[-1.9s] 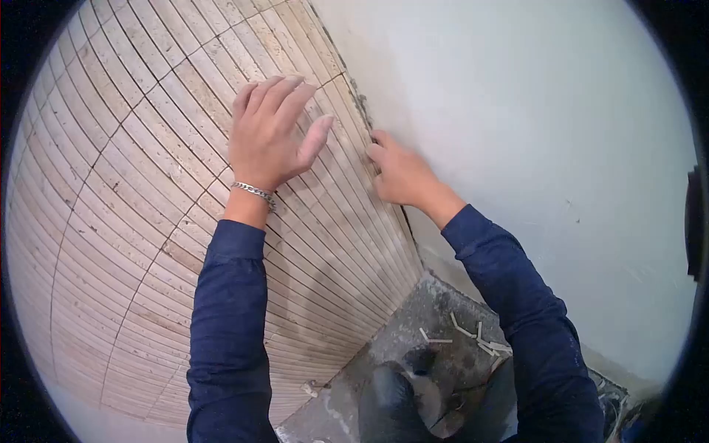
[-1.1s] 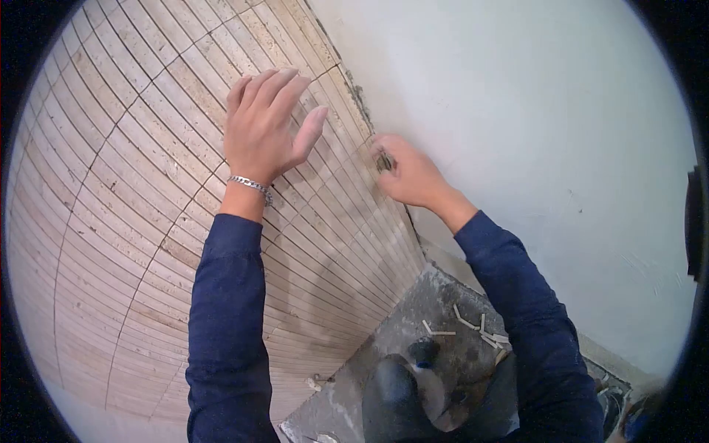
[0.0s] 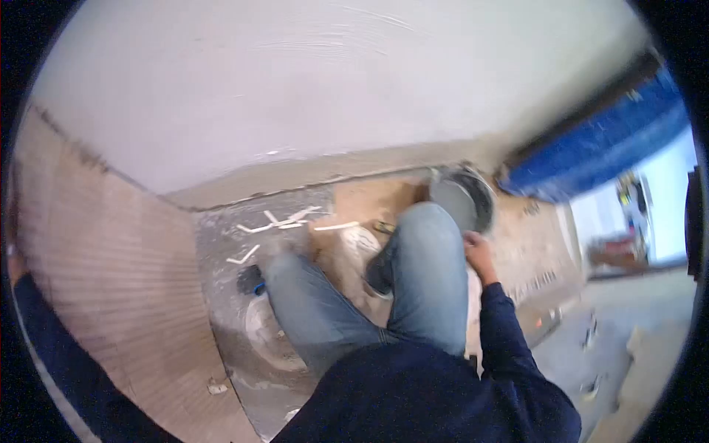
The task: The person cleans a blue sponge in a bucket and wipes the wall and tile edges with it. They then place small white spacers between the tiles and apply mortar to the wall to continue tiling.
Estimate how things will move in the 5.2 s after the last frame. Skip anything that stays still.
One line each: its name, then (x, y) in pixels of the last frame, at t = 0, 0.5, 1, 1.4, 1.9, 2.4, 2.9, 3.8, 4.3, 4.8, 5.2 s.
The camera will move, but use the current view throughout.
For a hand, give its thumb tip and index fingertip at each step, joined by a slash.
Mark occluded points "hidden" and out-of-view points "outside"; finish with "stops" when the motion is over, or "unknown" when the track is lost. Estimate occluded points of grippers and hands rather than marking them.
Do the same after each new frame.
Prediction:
blue sponge: hidden hidden (446, 204) (460, 195) (462, 214) hidden hidden hidden (444, 200) (396, 170) (319, 129)
right hand: (463, 241)/(465, 233) (445, 216)/(447, 216) (457, 216)/(454, 219) (459, 199)/(454, 200) (457, 200)/(450, 200) (455, 192)/(451, 194) (458, 204)/(452, 203) (458, 196)/(447, 194) (450, 205)/(454, 198) (448, 199)/(459, 192) (333, 134)/(327, 109)

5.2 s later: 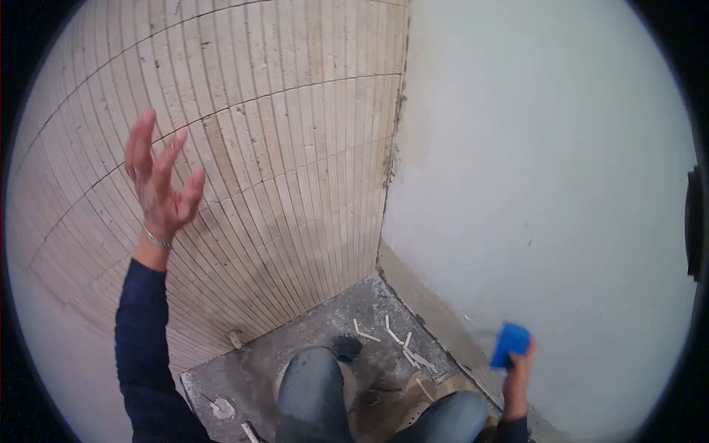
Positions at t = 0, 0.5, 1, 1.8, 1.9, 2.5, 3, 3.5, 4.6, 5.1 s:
blue sponge: (511, 344) (396, 137) (393, 180) (397, 175) (396, 167) (397, 139) (385, 253) (406, 121) (409, 79) (396, 113)
left hand: (200, 170)/(187, 132) (190, 153)/(176, 111) unknown
right hand: (513, 356)/(526, 337) (395, 150)/(402, 136) (398, 176)/(402, 165) (402, 181)/(401, 169) (399, 177)/(398, 166) (403, 143)/(404, 133) (390, 242)/(388, 236) (406, 134)/(411, 120) (415, 86)/(415, 74) (407, 105)/(405, 102)

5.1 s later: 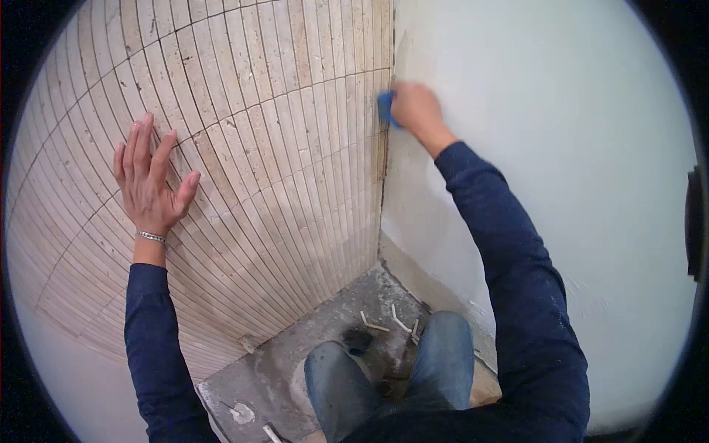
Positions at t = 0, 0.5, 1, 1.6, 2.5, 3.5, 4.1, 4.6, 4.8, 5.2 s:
blue sponge: (388, 109) (395, 50) (388, 105) (387, 14) (384, 160) (390, 299) (406, 334) (409, 310) (413, 307) (414, 306)
left hand: (195, 170)/(174, 127) (195, 169)/(175, 129) (192, 170)/(173, 133) (188, 169)/(170, 138) (185, 169)/(168, 139) (180, 168)/(165, 140) (374, 232)/(367, 212) (387, 186)/(390, 173) (391, 196)/(397, 187) (386, 194)/(389, 183)
right hand: (399, 99)/(396, 96) (400, 65)/(399, 53) (396, 121)/(390, 117) (401, 21)/(398, 8) (399, 155)/(398, 154) (394, 294)/(391, 284) (415, 338)/(409, 325) (416, 308)/(406, 296) (420, 302)/(410, 291) (421, 298)/(410, 289)

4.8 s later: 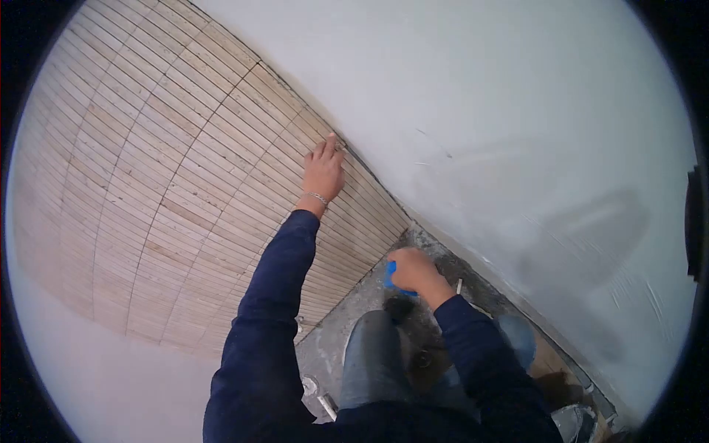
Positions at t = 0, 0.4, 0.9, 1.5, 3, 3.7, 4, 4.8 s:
blue sponge: (394, 278) (395, 277) (395, 275) (419, 252) (438, 281) (418, 290) (421, 274) (471, 323)
left hand: (338, 165)/(342, 153) (335, 165)/(336, 152) (321, 146)/(323, 135) (382, 233)/(375, 217) (313, 407)/(314, 410) (326, 388)/(327, 387) (340, 349)/(342, 346) (385, 307)/(389, 300)
right hand: (400, 272)/(392, 260) (401, 267)/(391, 258) (400, 265)/(391, 256) (424, 246)/(417, 235) (436, 275)/(433, 261) (416, 284)/(415, 264) (416, 272)/(423, 244) (470, 324)/(489, 295)

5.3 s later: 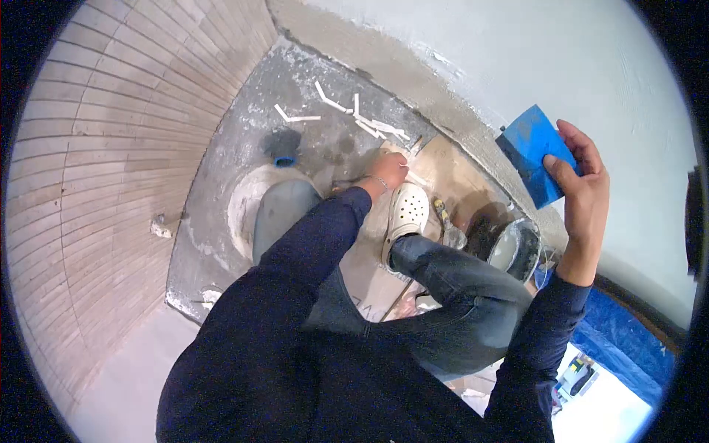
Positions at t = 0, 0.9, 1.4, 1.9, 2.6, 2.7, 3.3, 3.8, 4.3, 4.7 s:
blue sponge: (537, 155) (514, 178) (485, 166) (482, 144) (466, 125) (467, 128) (376, 131) (302, 143) (317, 106) (324, 99)
left hand: (408, 168)/(403, 167) (422, 135)/(424, 136) (410, 138)/(410, 139) (394, 95)/(398, 95) (202, 219)/(202, 217) (193, 269)/(192, 270) (202, 287)/(201, 287) (198, 1)/(199, 5) unknown
right hand: (553, 158)/(559, 126) (526, 180)/(531, 151) (496, 165)/(498, 134) (492, 143)/(493, 107) (473, 117)/(469, 89) (475, 122)/(471, 93) (394, 132)/(392, 95) (306, 135)/(293, 114) (323, 95)/(302, 76) (330, 89)/(312, 70)

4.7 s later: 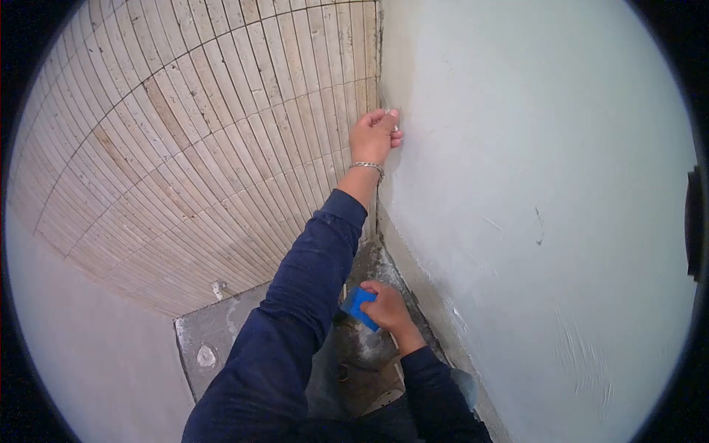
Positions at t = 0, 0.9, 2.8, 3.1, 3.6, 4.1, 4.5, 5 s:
blue sponge: (360, 307) (361, 307) (377, 109) (378, 219) (363, 286) (368, 277) stops
thin metal blade: (388, 109) (390, 177) hidden hidden hidden (378, 114) (379, 136) (374, 160)
left hand: (396, 111)/(390, 116) (391, 165)/(392, 169) (234, 356)/(235, 358) (259, 307)/(264, 306) (368, 127)/(364, 121) (383, 121)/(372, 115) (383, 141)/(372, 136) (378, 164)/(371, 159)
right hand: (366, 304)/(365, 286) (367, 305)/(366, 286) (384, 108)/(381, 111) (386, 216)/(384, 219) (366, 284)/(374, 277) (372, 273)/(379, 266) stops

